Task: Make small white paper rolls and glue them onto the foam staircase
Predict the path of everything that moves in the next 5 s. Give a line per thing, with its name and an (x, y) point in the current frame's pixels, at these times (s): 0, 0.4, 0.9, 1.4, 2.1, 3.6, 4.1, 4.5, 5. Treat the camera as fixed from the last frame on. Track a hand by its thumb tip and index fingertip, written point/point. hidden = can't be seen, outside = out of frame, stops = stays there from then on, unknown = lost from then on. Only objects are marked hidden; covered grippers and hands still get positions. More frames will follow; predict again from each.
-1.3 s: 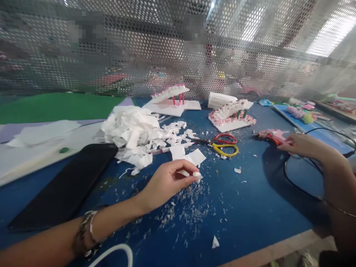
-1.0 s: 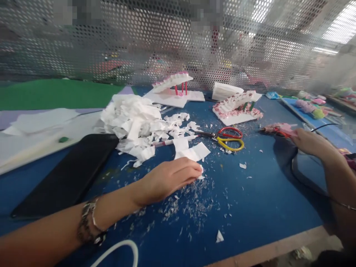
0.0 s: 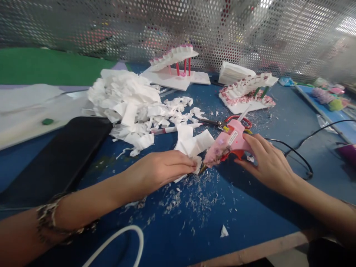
small white paper roll: (197, 164) (197, 163) (197, 163) (196, 163) (197, 165) (204, 170) (201, 173) (201, 168) (201, 163)
pink hot glue gun: (228, 142) (227, 142) (228, 141) (227, 142) (238, 136) (292, 125) (300, 129) stops
left hand: (183, 174)/(196, 173) (185, 173)/(197, 172) (185, 173)/(196, 172) (186, 173)/(196, 172) (186, 173)/(195, 171) (184, 191)/(207, 169) (185, 177)/(201, 150) (187, 167)/(199, 143) (179, 145)/(186, 131)
right hand: (235, 160)/(240, 138) (235, 157)/(238, 139) (238, 154)/(239, 139) (237, 156)/(239, 140) (248, 149)/(250, 133) (291, 128)/(300, 125) (207, 179)/(199, 177) (203, 174)/(196, 173) (205, 163)/(199, 163)

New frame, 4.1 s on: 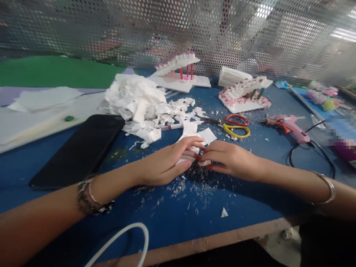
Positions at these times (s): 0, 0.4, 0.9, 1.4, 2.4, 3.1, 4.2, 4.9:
small white paper roll: (204, 162) (203, 158) (203, 153) (207, 141) (222, 132) (217, 137) (208, 136) (215, 135)
left hand: (189, 165)/(203, 141) (192, 155)/(201, 136) (184, 136)/(190, 125) (198, 144)/(200, 139) (208, 138)/(216, 136) (212, 140)/(221, 128) (209, 140)/(210, 137) (207, 142)/(211, 137)
right hand: (208, 167)/(202, 167) (204, 164)/(199, 164) (207, 153)/(202, 154) (208, 140)/(204, 142) (221, 132)/(223, 131) (219, 137)/(223, 132) (215, 140)/(215, 138) (231, 112)/(225, 126)

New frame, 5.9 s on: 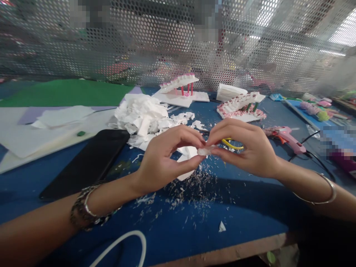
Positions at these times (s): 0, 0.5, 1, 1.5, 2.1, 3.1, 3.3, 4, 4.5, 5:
small white paper roll: (204, 151) (201, 149) (202, 149) (203, 152) (200, 155) (201, 153) (198, 151) (202, 159) (208, 163) (208, 164)
left hand: (201, 155)/(202, 150) (204, 153)/(199, 151) (206, 154)/(203, 149) (207, 158)/(201, 156) (199, 142)/(194, 151) (206, 159)/(207, 151) (203, 153)/(202, 153) (210, 164)/(206, 159) (208, 161)/(206, 167) (209, 169)/(202, 185)
right hand: (210, 155)/(208, 146) (211, 153)/(208, 152) (212, 160)/(210, 157) (217, 167)/(215, 168) (210, 172)/(210, 168) (216, 163)/(214, 169) (209, 166)/(211, 166) (205, 165)/(198, 161) (202, 165)/(208, 158) (198, 169)/(210, 164)

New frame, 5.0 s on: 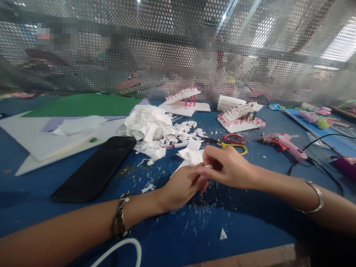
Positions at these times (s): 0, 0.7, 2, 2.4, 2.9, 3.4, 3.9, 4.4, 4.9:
small white paper roll: (209, 168) (203, 162) (203, 166) (205, 162) (204, 159) (202, 157) (200, 156) (207, 162) (208, 163)
scissors with red and yellow handles: (228, 142) (228, 142) (228, 142) (228, 142) (223, 143) (236, 145) (235, 170) (230, 178) (231, 178)
left hand: (209, 172)/(203, 189) (207, 163)/(204, 182) (205, 159)/(199, 179) (205, 160)/(201, 176) (207, 163)/(210, 168) (205, 161)/(207, 171) (203, 158)/(204, 170) (208, 167)/(210, 178) (209, 167)/(206, 183)
right hand: (199, 171)/(210, 167) (208, 167)/(208, 163) (212, 174)/(208, 165) (233, 133)/(231, 134) (229, 146)/(227, 144) (232, 151)/(240, 152) (228, 197)/(234, 169) (223, 206)/(229, 176) (223, 191)/(239, 181)

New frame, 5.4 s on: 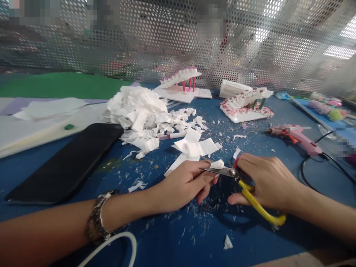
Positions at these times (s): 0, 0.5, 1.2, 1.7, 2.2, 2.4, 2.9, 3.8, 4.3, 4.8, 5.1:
small white paper roll: (216, 166) (214, 170) hidden hidden hidden hidden (211, 154) (212, 169) (213, 175) stops
scissors with red and yellow handles: (240, 180) (240, 179) (226, 130) (217, 132) stops
left hand: (216, 173)/(214, 187) (216, 169)/(212, 186) (194, 149)/(183, 156) (156, 116)/(144, 122) (167, 122)/(162, 119) (185, 131)/(182, 122) (214, 167)/(206, 162) (208, 174)/(208, 175) (213, 177)/(214, 174) (212, 176)/(211, 174) (207, 177)/(205, 172)
right hand: (227, 198)/(243, 176) (226, 194)/(247, 182) (224, 132)/(236, 134) unknown

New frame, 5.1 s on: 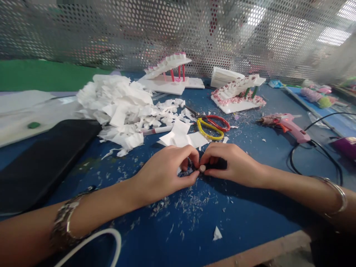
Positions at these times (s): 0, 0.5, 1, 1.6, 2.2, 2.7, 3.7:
white and pink marker pen: (159, 130) (159, 130) (149, 128) (203, 97) (263, 149) (249, 162) (254, 168)
left hand: (196, 171)/(195, 166) (196, 157)/(193, 167) (201, 162)/(195, 168) (200, 162)/(194, 167) (201, 174)/(201, 164) (203, 171)/(204, 171) (203, 172)/(203, 172)
right hand: (206, 172)/(203, 168) (211, 137)/(212, 139) (160, 123)/(158, 126) (199, 101)/(199, 101) (233, 148)/(240, 148) (223, 166)/(222, 167) (223, 171)/(222, 172)

